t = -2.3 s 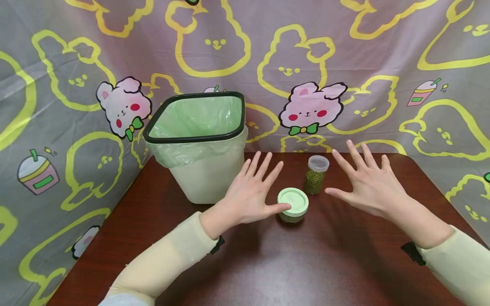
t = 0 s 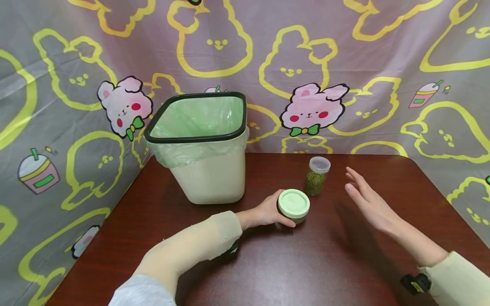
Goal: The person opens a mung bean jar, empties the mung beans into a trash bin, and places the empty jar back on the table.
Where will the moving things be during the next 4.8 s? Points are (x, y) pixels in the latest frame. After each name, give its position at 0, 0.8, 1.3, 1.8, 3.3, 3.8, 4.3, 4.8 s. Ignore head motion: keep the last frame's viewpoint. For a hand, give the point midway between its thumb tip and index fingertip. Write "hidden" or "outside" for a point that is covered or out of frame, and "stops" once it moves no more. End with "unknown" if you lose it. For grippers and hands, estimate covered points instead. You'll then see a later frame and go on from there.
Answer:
clear wide jar of mung beans: (292, 215) (289, 206) (285, 197) (279, 192) (280, 184) (280, 182) stops
light green jar lid: (294, 202) (292, 195) (289, 188) (286, 184) (292, 180) stops
left hand: (293, 210) (291, 203) (288, 196) (283, 191) (286, 186) stops
right hand: (347, 176) (339, 173) (326, 167) (312, 161) (295, 170) stops

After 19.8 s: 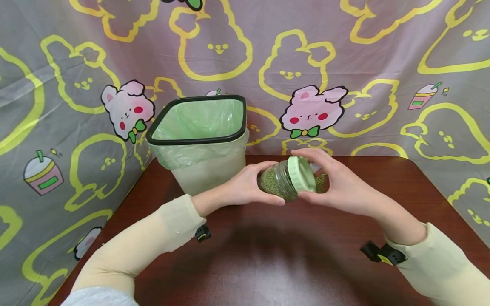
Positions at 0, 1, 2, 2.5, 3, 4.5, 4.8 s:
clear wide jar of mung beans: (279, 181) (280, 181) (279, 180) (278, 179) (271, 170) (193, 107) (175, 97)
light green jar lid: (302, 176) (345, 180) (345, 213) (340, 218) stops
right hand: (295, 176) (338, 178) (339, 212) (334, 219) (325, 199) (240, 120) (225, 130)

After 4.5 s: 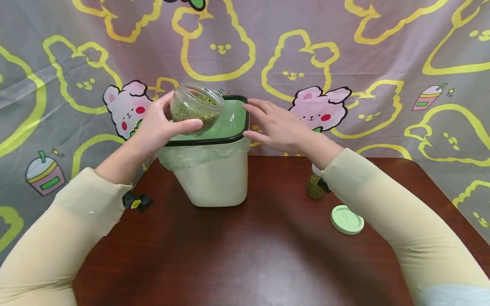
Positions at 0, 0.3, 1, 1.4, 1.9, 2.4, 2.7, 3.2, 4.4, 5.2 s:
clear wide jar of mung beans: (196, 108) (178, 98) (169, 96) (170, 97) (168, 96) (169, 97) (171, 96) (171, 97) (183, 86) (183, 90)
left hand: (199, 107) (181, 98) (171, 97) (172, 99) (170, 98) (171, 99) (173, 98) (173, 98) (185, 86) (182, 86)
right hand: (242, 121) (228, 131) (224, 135) (228, 133) (231, 134) (229, 134) (225, 129) (229, 130) stops

